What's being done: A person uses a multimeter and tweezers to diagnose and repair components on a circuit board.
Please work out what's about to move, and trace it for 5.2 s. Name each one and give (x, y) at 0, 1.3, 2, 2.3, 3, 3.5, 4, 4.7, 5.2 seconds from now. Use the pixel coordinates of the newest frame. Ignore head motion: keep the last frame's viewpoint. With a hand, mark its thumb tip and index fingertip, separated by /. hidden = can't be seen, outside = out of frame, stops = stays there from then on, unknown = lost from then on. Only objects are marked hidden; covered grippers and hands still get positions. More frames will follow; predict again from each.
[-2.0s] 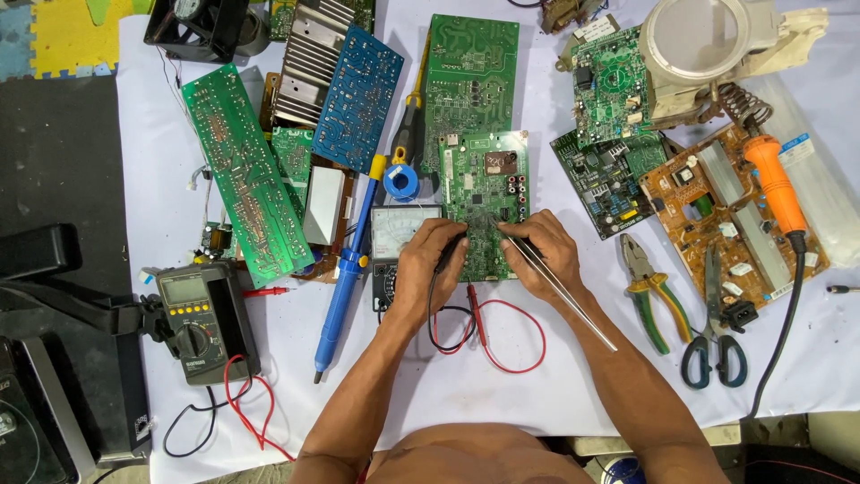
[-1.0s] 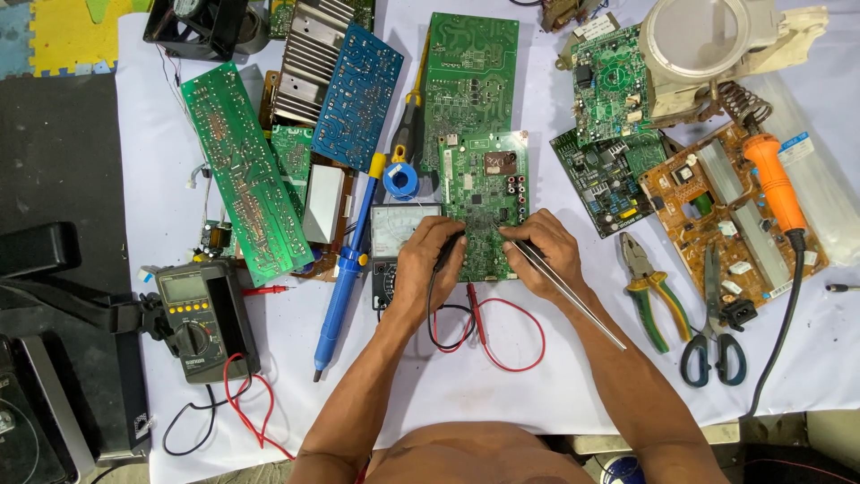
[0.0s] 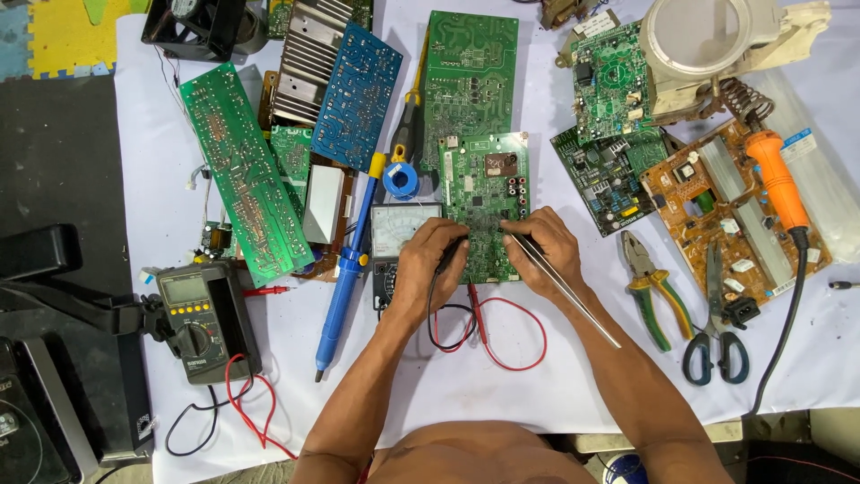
long metal tweezers: (563, 288) (541, 274) (544, 267) (550, 268) (548, 272) (560, 277) (571, 280) (564, 275) (564, 274)
right hand: (505, 235)/(503, 227) (501, 227)/(510, 208) (497, 221)/(500, 209) (498, 228)/(501, 216) (500, 233)/(500, 219) (501, 238)/(505, 233) stops

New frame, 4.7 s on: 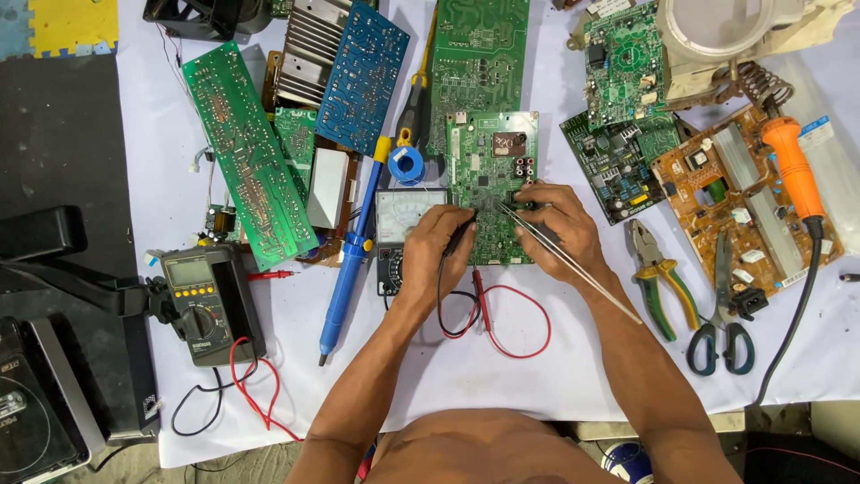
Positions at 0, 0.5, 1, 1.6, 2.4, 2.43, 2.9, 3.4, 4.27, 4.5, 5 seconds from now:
long metal tweezers: (571, 263) (571, 262) (566, 265) (575, 264) (574, 262) (576, 260) (571, 260) (560, 260) (580, 258) (567, 279) (546, 278)

